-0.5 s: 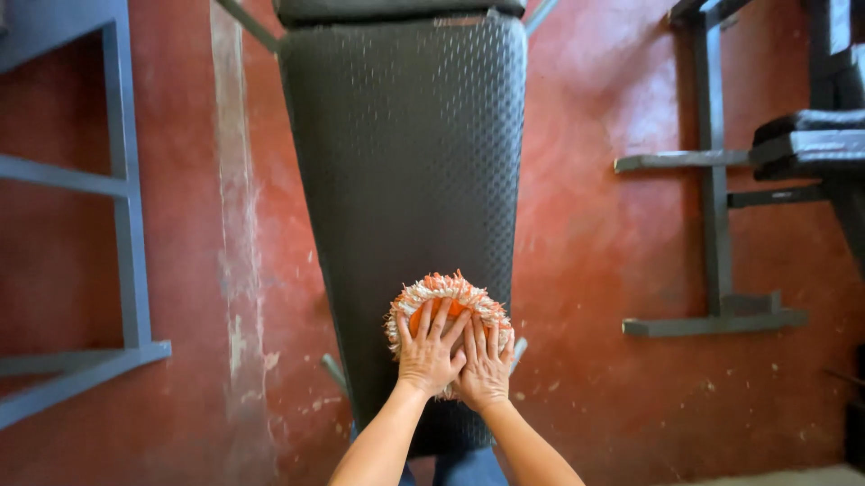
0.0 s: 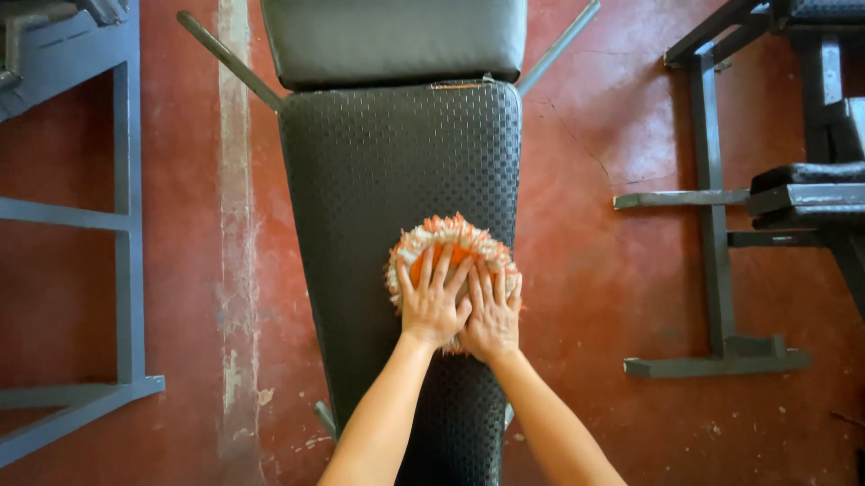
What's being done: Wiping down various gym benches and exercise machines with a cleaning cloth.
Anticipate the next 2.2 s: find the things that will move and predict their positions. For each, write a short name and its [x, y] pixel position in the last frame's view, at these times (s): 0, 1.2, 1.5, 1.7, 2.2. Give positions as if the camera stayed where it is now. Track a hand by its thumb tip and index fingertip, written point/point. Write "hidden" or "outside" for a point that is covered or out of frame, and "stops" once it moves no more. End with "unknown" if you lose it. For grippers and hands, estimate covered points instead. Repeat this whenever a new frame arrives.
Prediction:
orange and white fringed mop cloth: [454, 281] [442, 57] [387, 84] [331, 91] [302, 131]
left hand: [468, 299]/[473, 261] [453, 74]/[455, 30] [394, 97]/[390, 56] [342, 105]/[330, 63] [295, 152]/[278, 115]
right hand: [459, 311]/[472, 268] [451, 87]/[459, 42] [399, 108]/[395, 63] [345, 113]/[338, 69] [297, 161]/[285, 114]

